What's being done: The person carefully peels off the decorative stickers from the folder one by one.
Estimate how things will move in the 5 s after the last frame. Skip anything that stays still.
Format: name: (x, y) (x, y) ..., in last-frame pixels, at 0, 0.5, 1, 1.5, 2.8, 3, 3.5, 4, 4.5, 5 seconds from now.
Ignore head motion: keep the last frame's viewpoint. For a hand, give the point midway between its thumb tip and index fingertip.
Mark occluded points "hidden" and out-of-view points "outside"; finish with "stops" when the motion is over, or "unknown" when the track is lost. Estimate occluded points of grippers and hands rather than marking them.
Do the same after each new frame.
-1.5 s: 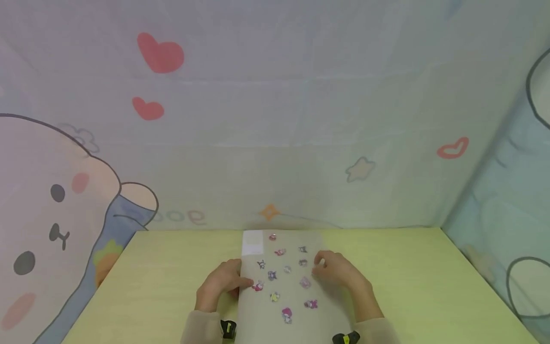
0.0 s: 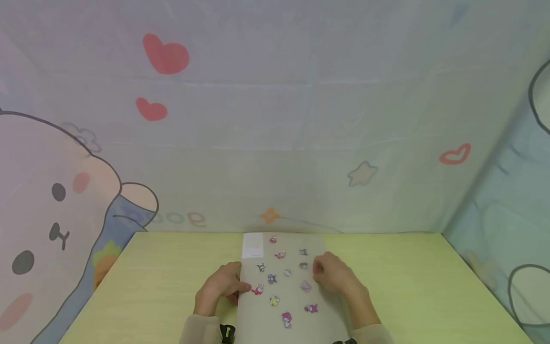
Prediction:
small yellow-white cartoon sticker: (315, 278) (324, 274) (348, 266) (364, 266) (370, 274) stops
right hand: (321, 268) (331, 260) (349, 254) (366, 254) (370, 254) (364, 250) (337, 251) (314, 266) (307, 277) (309, 276)

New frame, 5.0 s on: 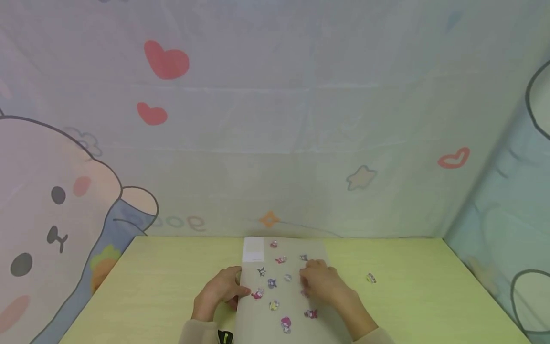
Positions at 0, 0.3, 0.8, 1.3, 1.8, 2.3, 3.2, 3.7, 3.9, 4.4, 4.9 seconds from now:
pale pink-purple cartoon sticker: (305, 292) (306, 292) (307, 289) (310, 285) (338, 272) (373, 272) (389, 283) stops
right hand: (309, 280) (310, 279) (312, 277) (317, 273) (342, 263) (373, 262) (389, 273) (390, 267) (384, 256) (347, 248) (310, 263)

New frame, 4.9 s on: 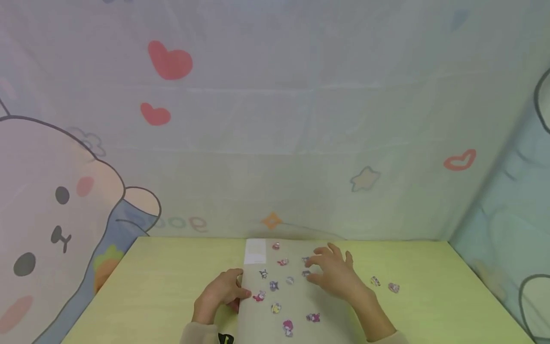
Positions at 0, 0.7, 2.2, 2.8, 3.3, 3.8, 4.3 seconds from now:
pink-hooded bunny sticker: (288, 328) (288, 329) (296, 311) (348, 275) (366, 281) (361, 287) (360, 287)
right hand: (312, 266) (294, 309) (304, 293) (352, 265) (369, 270) (365, 277) (365, 269)

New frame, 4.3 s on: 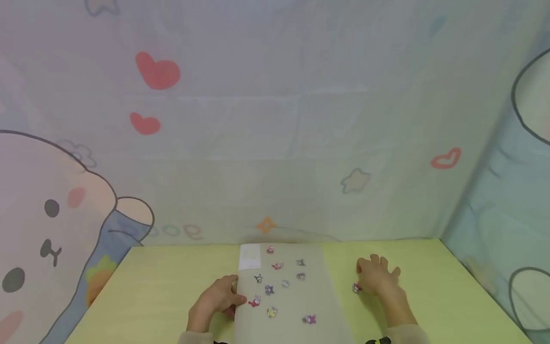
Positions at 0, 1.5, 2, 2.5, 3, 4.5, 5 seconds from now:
magenta and purple cartoon sticker: (309, 319) (309, 319) (308, 320) (308, 319) (308, 319) (341, 302) (371, 302)
right hand: (360, 269) (319, 301) (315, 299) (319, 301) (321, 300) (347, 287) (374, 286)

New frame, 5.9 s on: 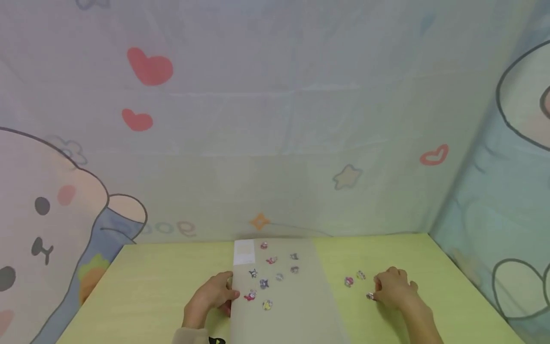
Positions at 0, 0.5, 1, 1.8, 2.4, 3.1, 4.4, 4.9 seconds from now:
red-pink and white cartoon sticker: (250, 295) (250, 295) (250, 295) (250, 295) (250, 295) (250, 296) (259, 283) (296, 265)
right hand: (375, 284) (380, 281) (367, 273) (318, 276) (271, 278) (264, 285) (272, 270) (307, 254)

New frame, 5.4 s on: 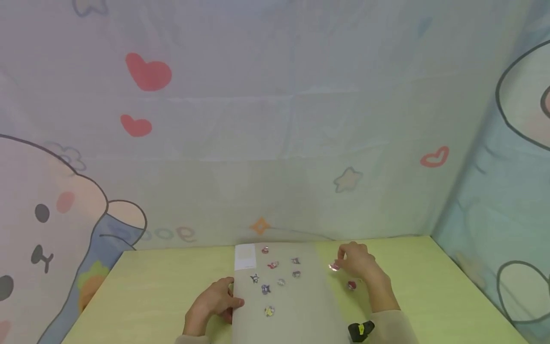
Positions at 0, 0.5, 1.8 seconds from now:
red-pink and white cartoon sticker: (335, 267) (347, 271) (350, 273)
right hand: (340, 256) (353, 259) (348, 253)

